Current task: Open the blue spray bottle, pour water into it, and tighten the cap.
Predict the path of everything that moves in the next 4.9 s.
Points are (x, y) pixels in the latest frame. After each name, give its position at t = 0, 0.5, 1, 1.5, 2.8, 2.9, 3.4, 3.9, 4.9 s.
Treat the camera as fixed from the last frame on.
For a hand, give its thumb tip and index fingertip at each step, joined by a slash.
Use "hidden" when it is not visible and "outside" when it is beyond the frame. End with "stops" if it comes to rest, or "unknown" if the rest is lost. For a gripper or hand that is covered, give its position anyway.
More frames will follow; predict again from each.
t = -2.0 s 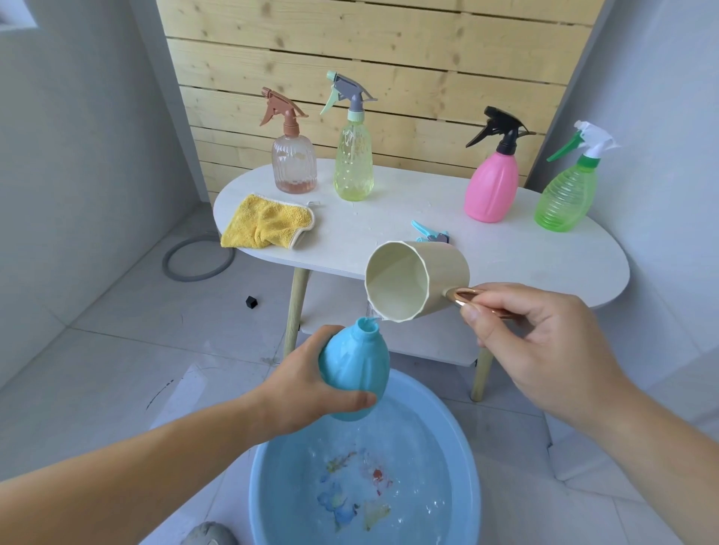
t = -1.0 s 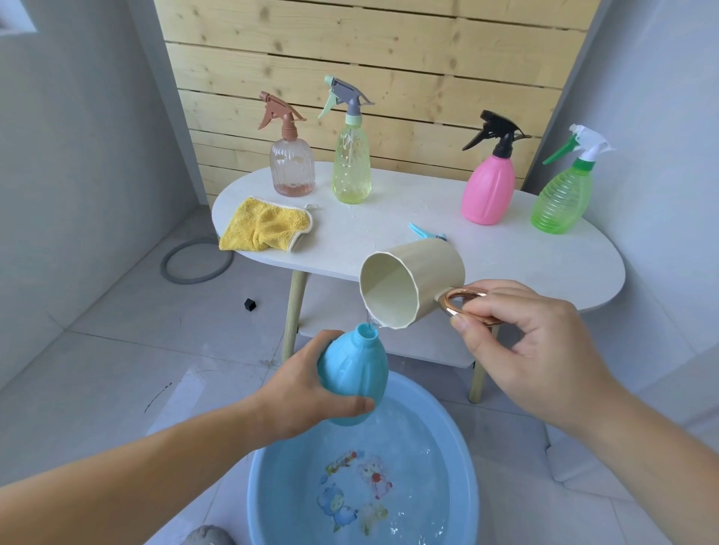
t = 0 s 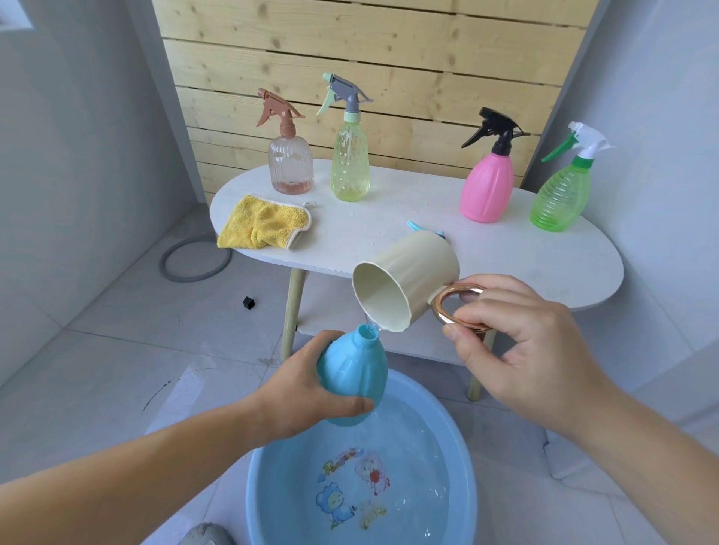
blue spray bottle body: (354, 374) (354, 375) (354, 376) (342, 384) (334, 379) (335, 377) (350, 384) (354, 379) (357, 383)
cream mug with gold handle: (406, 281) (402, 280) (394, 284) (401, 392) (385, 378) (386, 359) (418, 290) (412, 294) (410, 293)
left hand: (370, 405)/(358, 344) (371, 408)/(359, 345) (372, 409)/(359, 346) (358, 419)/(346, 353) (351, 413)/(343, 355) (353, 413)/(344, 352) (367, 421)/(357, 353) (371, 415)/(359, 348) (374, 417)/(363, 350)
right hand: (456, 319)/(457, 335) (455, 324)/(458, 339) (444, 331)/(451, 345) (416, 386)/(416, 410) (404, 375)/(405, 398) (410, 358)/(412, 384) (471, 308)/(467, 329) (465, 325)/(462, 343) (458, 330)/(462, 348)

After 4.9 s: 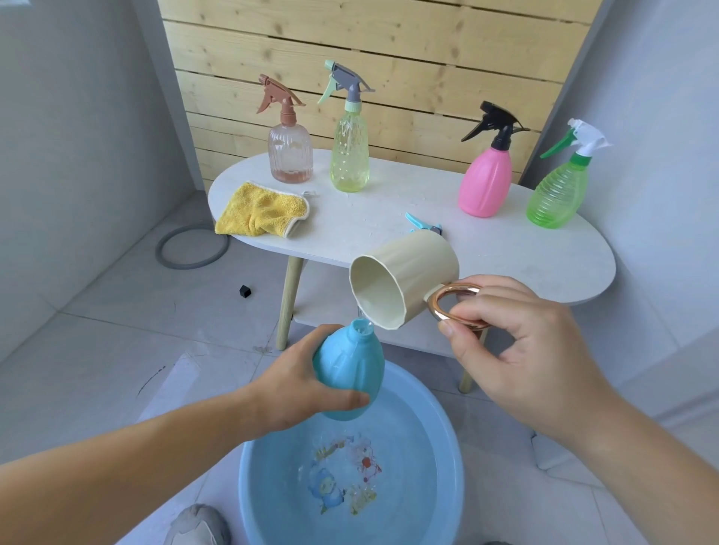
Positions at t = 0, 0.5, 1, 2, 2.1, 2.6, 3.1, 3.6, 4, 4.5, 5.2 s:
blue spray bottle body: (351, 369) (350, 368) (359, 360) (411, 342) (413, 342) (410, 339) (399, 318) (368, 278) (369, 230) (384, 212) (403, 211)
blue and gray spray head: (426, 226) (426, 226) (426, 226) (426, 226) (426, 226) (426, 226) (427, 232) (424, 235) (463, 135) (508, 89) (420, 129)
cream mug with gold handle: (404, 279) (400, 280) (415, 266) (533, 244) (534, 245) (528, 237) stops
left hand: (366, 402)/(357, 338) (365, 400)/(357, 336) (371, 390)/(364, 332) (421, 372)/(420, 313) (423, 371)/(421, 314) (420, 370)/(419, 313) (415, 347)/(405, 292) (385, 302)/(372, 254) (391, 247)/(370, 210) (401, 227)/(381, 191) (421, 222)/(400, 191)
right hand: (449, 317)/(453, 335) (450, 325)/(451, 337) (464, 314)/(470, 327) (570, 238)/(568, 244) (570, 238)/(566, 244) (588, 205)/(586, 208) (428, 236)/(430, 235) (408, 238)/(418, 232) (441, 147)/(449, 134) (482, 133)/(484, 94) (417, 162)/(406, 133)

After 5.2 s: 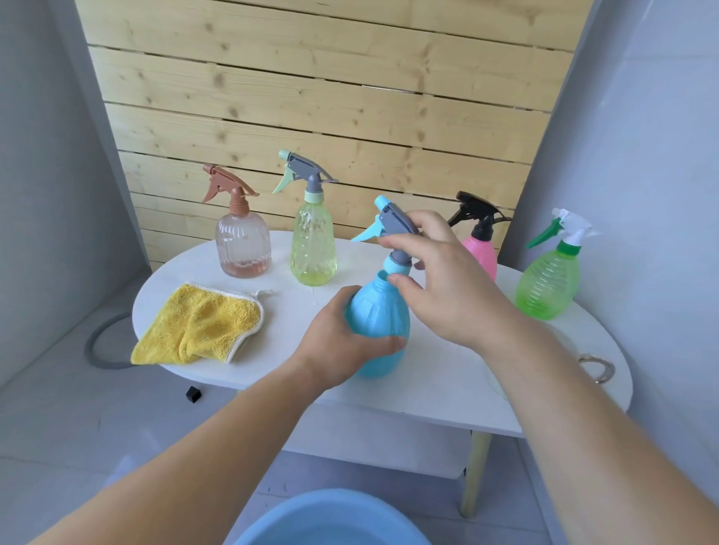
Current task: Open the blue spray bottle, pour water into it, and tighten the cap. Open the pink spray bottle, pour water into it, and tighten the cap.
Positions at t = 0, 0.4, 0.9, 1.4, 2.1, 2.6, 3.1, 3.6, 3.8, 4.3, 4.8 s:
blue spray bottle body: (379, 325) (381, 325) (380, 323) (384, 324) (386, 325) (389, 326) (390, 327) (391, 326) (394, 322) (392, 261) (391, 261)
blue and gray spray head: (393, 230) (379, 244) (379, 246) (390, 247) (393, 247) (394, 247) (396, 248) (398, 246) (399, 245) (395, 195) (392, 201)
left hand: (403, 340)/(374, 297) (406, 337)/(377, 294) (401, 346)/(372, 295) (406, 347)/(365, 285) (404, 354)/(379, 297) (402, 349)/(380, 286) (404, 353)/(382, 298) (399, 363)/(384, 298) (401, 361)/(380, 300) (406, 287)/(371, 243) (406, 285)/(370, 244)
right hand: (392, 273)/(378, 239) (389, 275)/(379, 217) (391, 276)/(374, 241) (391, 279)/(383, 267) (394, 283)/(386, 267) (395, 283)/(386, 267) (398, 283)/(391, 274) (404, 283)/(410, 286) (417, 295)/(410, 300) (436, 237)/(418, 242) (430, 239)/(411, 245)

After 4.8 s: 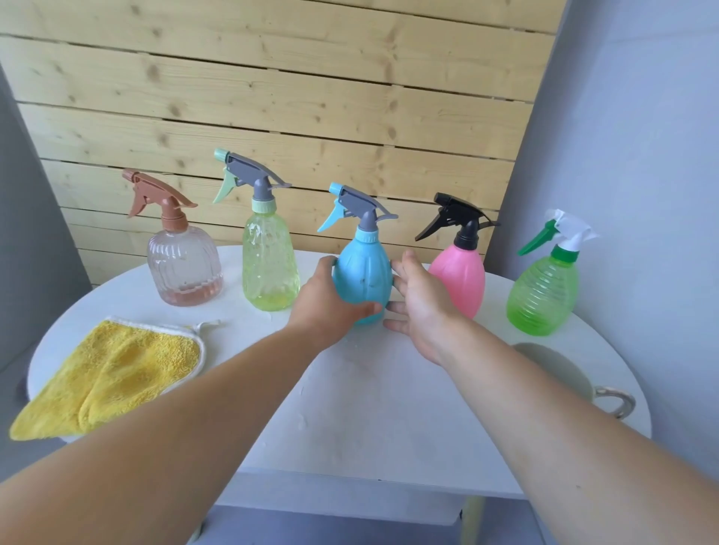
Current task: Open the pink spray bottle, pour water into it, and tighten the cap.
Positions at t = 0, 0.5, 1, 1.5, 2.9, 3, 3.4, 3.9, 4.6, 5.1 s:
pink spray bottle body: (457, 282) (457, 282) (472, 289) (465, 303) outside outside hidden hidden outside outside
black spray head: (458, 218) (465, 218) (463, 220) (455, 191) (404, 397) (403, 401) (392, 414) (388, 406) (425, 346) (385, 382)
left hand: (381, 306)/(338, 259) (436, 287)/(415, 271) (463, 296)/(450, 259) (462, 345)/(424, 241) outside outside outside outside outside outside
right hand: (406, 251)/(384, 258) (480, 225)/(489, 245) (453, 243)/(461, 253) (456, 219)/(455, 238) (399, 464)/(398, 439) (399, 464)/(397, 437) (397, 474)/(386, 445) (390, 480)/(373, 445) (398, 362)/(417, 367) (382, 378)/(421, 387)

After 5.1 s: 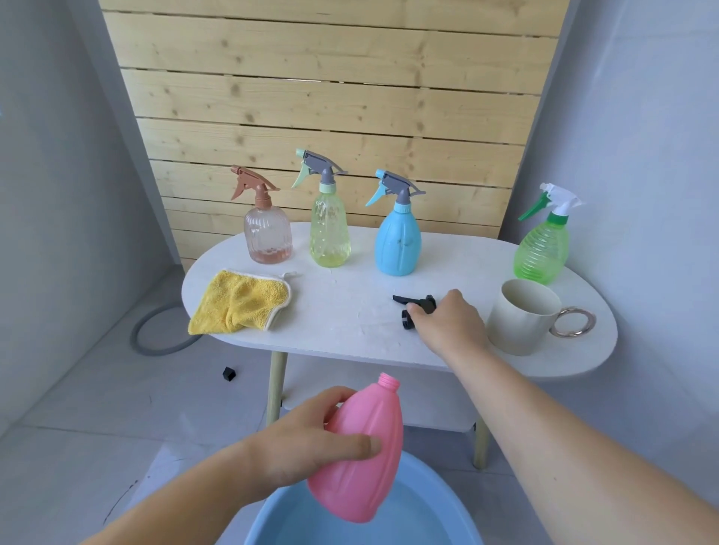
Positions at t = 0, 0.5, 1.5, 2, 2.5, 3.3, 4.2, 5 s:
cream mug with gold handle: (522, 317) (522, 317) (521, 315) (422, 429) (394, 516) (391, 520) (378, 486) (378, 420)
pink spray bottle body: (358, 451) (407, 415) (443, 426) (359, 502) (341, 536) outside (333, 539) (326, 526)
left hand: (379, 448)/(371, 405) (424, 425)/(414, 374) (464, 438)/(443, 381) (372, 533)/(368, 449) outside/(341, 488) outside/(337, 528) outside/(338, 497) outside/(332, 470)
right hand: (415, 302)/(442, 310) (480, 266)/(486, 273) (563, 330)/(563, 349) (469, 434)/(477, 461) (413, 524)/outside (408, 543)/outside (405, 488)/(408, 509) (442, 434)/(449, 479)

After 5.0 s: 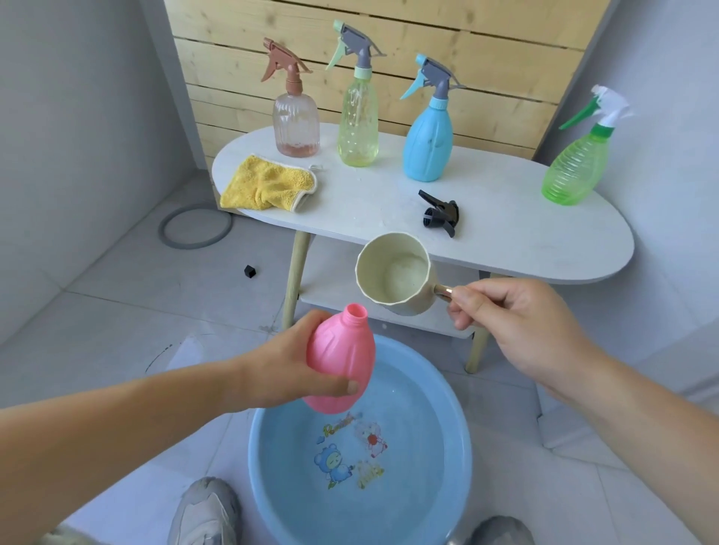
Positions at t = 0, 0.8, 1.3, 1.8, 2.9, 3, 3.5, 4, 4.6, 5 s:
cream mug with gold handle: (397, 273) (396, 263) (401, 257) (403, 256) (404, 251) (404, 249) (405, 244) (401, 242) (394, 279) (392, 370)
pink spray bottle body: (340, 360) (347, 350) (350, 351) (351, 351) (353, 353) (354, 353) (355, 352) (356, 355) (349, 360) (345, 379)
left hand: (355, 391)/(347, 325) (361, 377)/(350, 315) (366, 379)/(354, 316) (367, 379)/(356, 316) (369, 380)/(358, 319) (370, 381)/(359, 320) (371, 379)/(360, 319) (370, 382)/(361, 322) (364, 387)/(353, 327) (352, 405)/(350, 346)
right hand: (453, 288)/(453, 323) (450, 282)/(444, 300) (451, 278)/(449, 296) (452, 280)/(448, 293) (462, 276)/(460, 294) (460, 275)/(461, 292) (462, 276)/(460, 288) (457, 279)/(455, 288) (436, 293)/(432, 322) (409, 361)/(408, 378)

